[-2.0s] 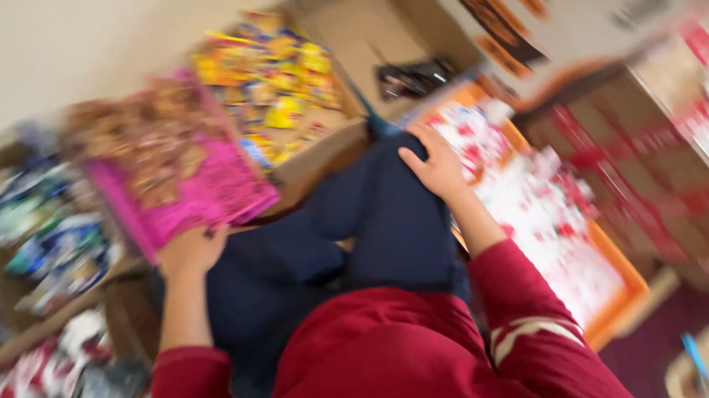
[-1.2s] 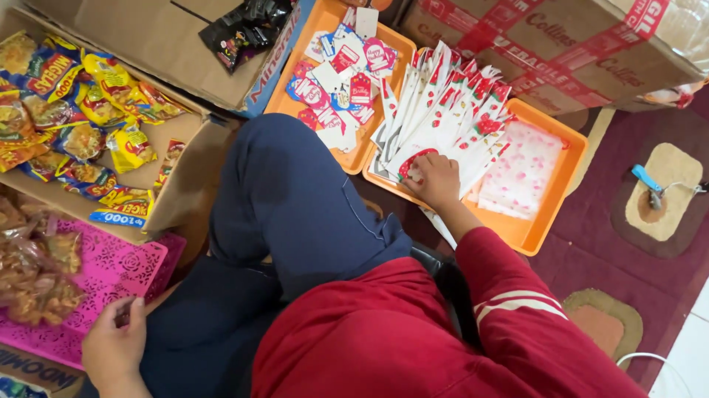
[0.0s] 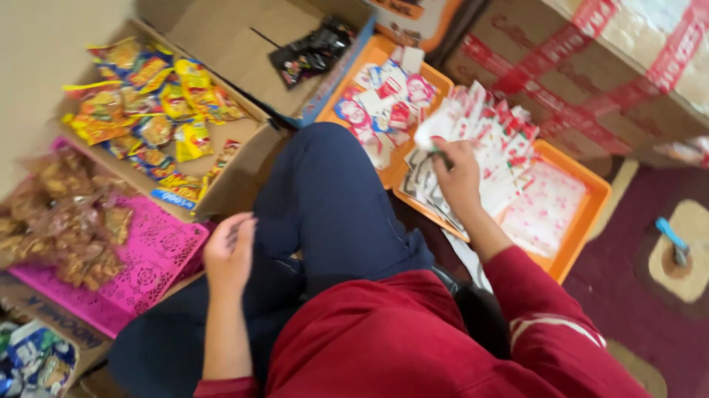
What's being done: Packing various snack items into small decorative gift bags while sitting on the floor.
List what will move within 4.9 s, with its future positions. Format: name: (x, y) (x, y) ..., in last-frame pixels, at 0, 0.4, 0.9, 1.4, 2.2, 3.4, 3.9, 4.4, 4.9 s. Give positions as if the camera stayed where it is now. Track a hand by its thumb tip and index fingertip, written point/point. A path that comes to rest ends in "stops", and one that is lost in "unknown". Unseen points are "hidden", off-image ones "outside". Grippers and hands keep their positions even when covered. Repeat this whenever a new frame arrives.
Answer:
white strawberry-print gift bag: (443, 128) (269, 223) (214, 276) (177, 321) (160, 321) (152, 353) (164, 342) (157, 331) (144, 324)
left hand: (253, 222)/(250, 214) (263, 215)/(264, 206) (213, 253)/(208, 255) (206, 281)/(194, 281) (144, 325)/(158, 330) (176, 345)/(123, 356) (143, 332)/(134, 336) (134, 330)/(106, 339) (149, 311)/(141, 331)
right hand: (435, 160)/(432, 147) (301, 256)/(293, 224) (236, 268)/(226, 277) (188, 296)/(174, 290) (192, 269)/(188, 260) (171, 319)/(156, 313) (186, 291)/(163, 290) (177, 274)/(180, 282) (164, 302)/(154, 297)

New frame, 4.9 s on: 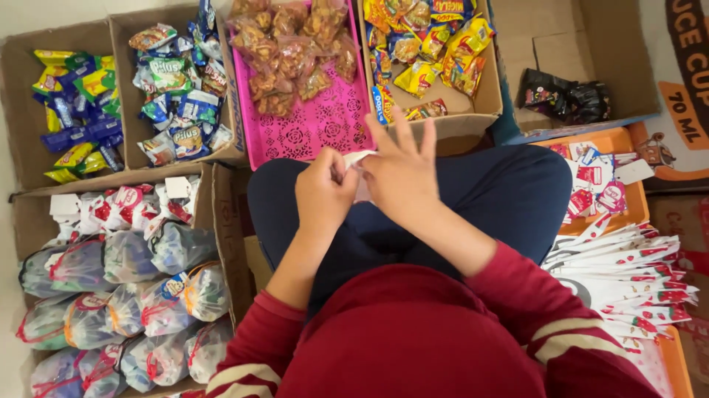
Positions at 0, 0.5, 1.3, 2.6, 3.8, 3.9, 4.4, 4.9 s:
white strawberry-print gift bag: (359, 177) (315, 165) (256, 156) (233, 179) (149, 154) (160, 158) (265, 215) (265, 217)
clear packet of brown snacks: hidden hidden hidden (239, 193) (148, 164) (160, 167) (268, 223) (257, 218)
green and white snack packet: (170, 74) (170, 74) (170, 74) hidden (148, 83) (142, 84) (246, 208) (261, 223)
left hand: (351, 170)/(339, 178) (293, 175)/(283, 176) (222, 158)/(216, 163) (217, 189)/(212, 196) (132, 170)/(133, 180) (145, 172)/(145, 182) (237, 212)/(238, 215) (251, 222)/(249, 222)
right hand: (365, 174)/(362, 164) (339, 174)/(325, 160) (296, 64)/(280, 52) (249, 193)/(238, 184) (157, 86)/(146, 66) (153, 88)/(140, 61) (261, 202)/(248, 196) (264, 214)/(258, 210)

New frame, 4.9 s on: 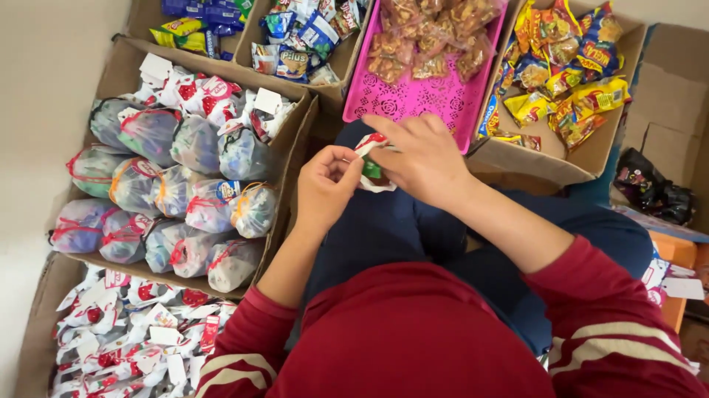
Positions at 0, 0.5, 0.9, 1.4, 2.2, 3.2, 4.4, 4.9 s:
white strawberry-print gift bag: (376, 164) (364, 138) (344, 65) (316, 36) (319, 28) (387, 172) (384, 174) (424, 158)
clear packet of brown snacks: (366, 161) (359, 151) (339, 81) (311, 55) (312, 46) hidden (376, 184) (431, 172)
green and white snack packet: (373, 167) (353, 134) (331, 65) (301, 40) (306, 29) (385, 162) (376, 162) (436, 151)
dark blue snack packet: (212, 43) (212, 43) (212, 43) (221, 33) (241, 22) (384, 172) (370, 171) hidden
left hand: (360, 162)/(357, 161) (321, 139)/(321, 137) (291, 86)/(292, 81) (224, 27)/(216, 24) (238, 23)/(226, 24) (369, 174)/(368, 164) (327, 165)/(333, 147) (389, 137)/(380, 139)
right hand: (377, 160)/(375, 154) (396, 119)/(383, 94) (367, 65)/(335, 62) (327, 23)/(307, 31) (334, 7)/(314, 20) (420, 161)/(412, 143) (384, 207)/(394, 140) (434, 185)/(455, 148)

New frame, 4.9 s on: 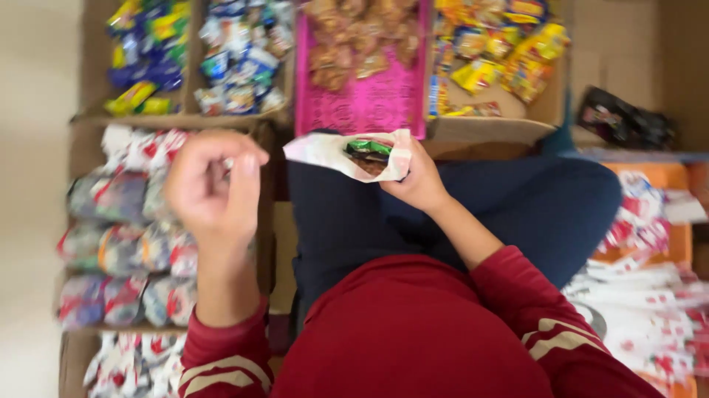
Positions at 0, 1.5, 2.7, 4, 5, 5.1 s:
white strawberry-print gift bag: (360, 156) (689, 232) (631, 226) (629, 229) (632, 248) (630, 245)
left hand: (272, 155)/(270, 158) (683, 257)/(698, 249) (703, 287)/outside (706, 292)/outside (614, 232)/(630, 232) (615, 228)/(632, 234)
right hand: (378, 179)/(386, 139) (637, 216)/(633, 222) outside outside (665, 272)/(669, 250) (663, 264)/(658, 249)

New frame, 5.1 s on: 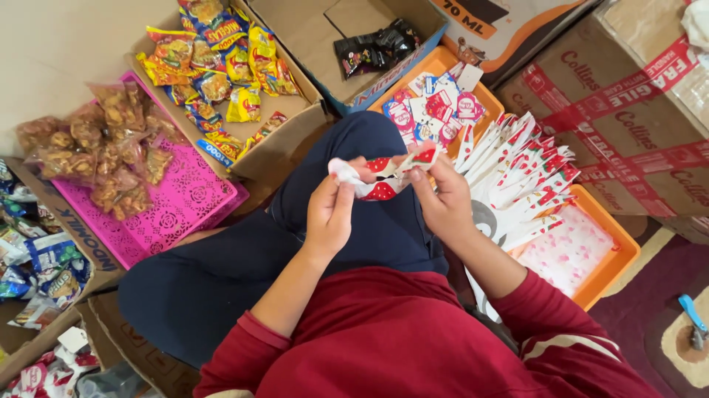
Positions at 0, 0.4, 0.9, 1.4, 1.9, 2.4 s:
white-backed paper gift tag: hidden hidden hidden hidden (393, 139) (363, 148)
left hand: (350, 181)/(371, 172) (384, 184)/(381, 158) (383, 174)/(378, 169) (376, 155)/(374, 163) (341, 145)/(347, 147) (363, 175)/(356, 175)
right hand: (415, 171)/(405, 161) (390, 176)/(390, 169) (388, 180)/(380, 154) (385, 180)/(394, 150) (410, 194)/(409, 194) (416, 187)/(412, 187)

